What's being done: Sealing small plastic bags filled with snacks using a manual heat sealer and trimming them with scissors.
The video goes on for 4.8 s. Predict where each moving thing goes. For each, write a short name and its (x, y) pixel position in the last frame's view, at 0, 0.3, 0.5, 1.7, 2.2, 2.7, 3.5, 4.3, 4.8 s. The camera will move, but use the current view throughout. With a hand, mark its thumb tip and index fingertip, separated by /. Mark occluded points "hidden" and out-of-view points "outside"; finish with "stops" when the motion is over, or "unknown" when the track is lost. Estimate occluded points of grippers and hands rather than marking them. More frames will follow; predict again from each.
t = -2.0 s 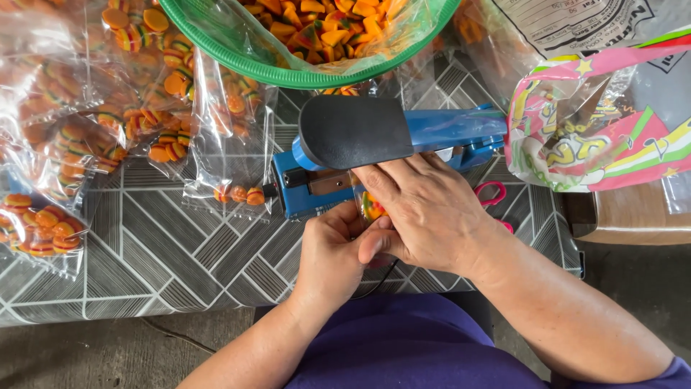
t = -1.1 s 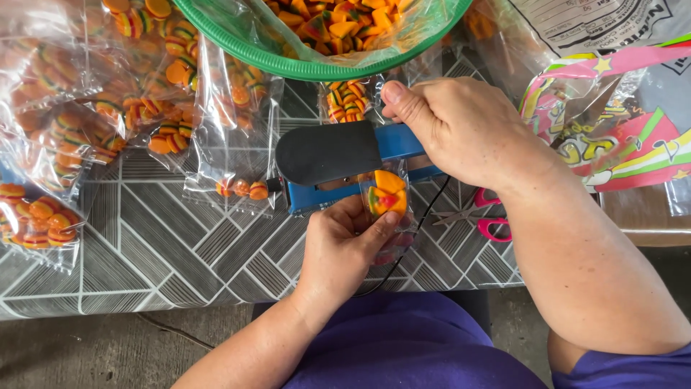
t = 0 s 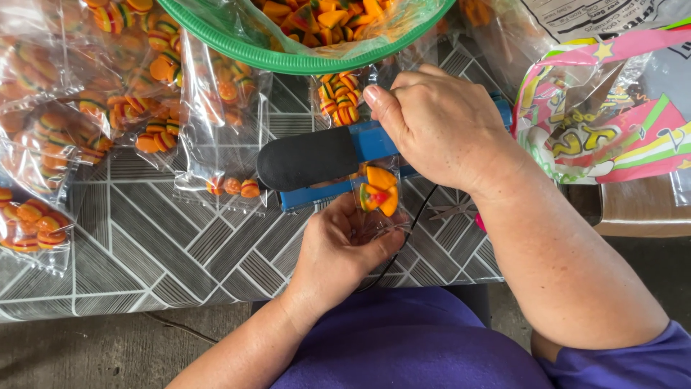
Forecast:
blue heat sealer with black handle: (373, 151) (372, 152) (372, 152) (394, 136) stops
pink-handled scissors: (468, 210) (468, 210) (468, 210) (468, 210) (485, 225) (472, 246) (454, 242) (432, 245) (427, 247)
left hand: (401, 235)/(394, 205) (402, 245)/(393, 216) (404, 244)/(392, 217) (397, 252)/(379, 200) (388, 249)/(391, 219) (388, 249)/(385, 211) (392, 257)/(388, 209) (399, 257)/(392, 211) (402, 257)/(392, 210)
right hand: (373, 92)/(387, 125) (373, 92)/(385, 123) (373, 93)/(386, 124) (507, 222)/(498, 201) (507, 246)/(486, 208) (477, 278)/(447, 241) (462, 272)/(436, 246) (438, 273)/(411, 244) (433, 277)/(410, 251)

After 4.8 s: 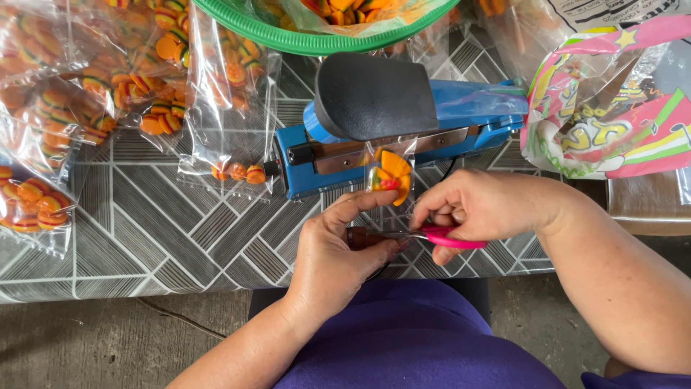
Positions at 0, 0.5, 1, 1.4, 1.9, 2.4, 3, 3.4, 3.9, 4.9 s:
blue heat sealer with black handle: (403, 120) (403, 120) (383, 131) (380, 135) (378, 141) (377, 144) (376, 146) (376, 147) (381, 135) (407, 119)
pink-handled scissors: (430, 236) (467, 215) stops
left hand: (406, 243)/(397, 196) (397, 248)/(397, 196) (403, 249)/(401, 195) (404, 249)/(402, 196) (403, 250)/(404, 200) (398, 250)/(400, 198) (398, 243)/(393, 204) (396, 244)/(398, 186) (391, 260)/(395, 195) (396, 258)/(399, 197)
right hand: (435, 265)/(413, 240) (504, 212)/(497, 203) (363, 57)/(363, 91) (350, 66)/(362, 105) (348, 84)/(405, 115) (349, 84)/(397, 114) (349, 86)/(393, 117) (349, 85)/(388, 115) (362, 73)/(364, 111) (414, 186)/(390, 134)

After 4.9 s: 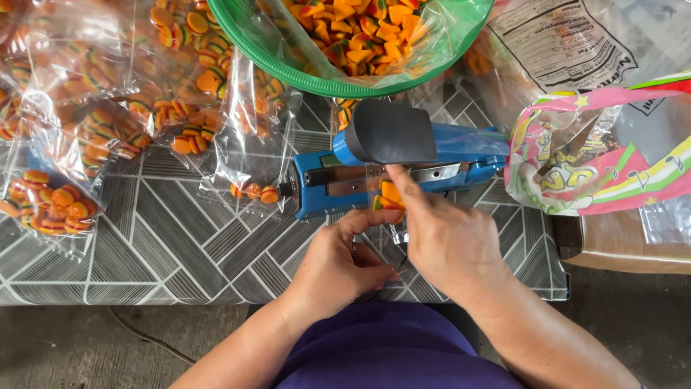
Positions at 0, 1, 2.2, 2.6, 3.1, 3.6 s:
small clear bag of orange gummies: (390, 198) (401, 204) stops
small clear bag of red and orange gummies: hidden (384, 296) (326, 265) (336, 257) (347, 247) hidden
left hand: (396, 275)/(400, 220) (403, 283)/(414, 215) (386, 215)/(380, 225) (370, 167)/(362, 169) (384, 166)/(381, 202) (370, 163)/(372, 164)
right hand: (414, 211)/(395, 164) (438, 194)/(423, 187) (408, 182)/(395, 192) (407, 183)/(383, 192) (406, 180)/(388, 198) (412, 188)/(402, 195)

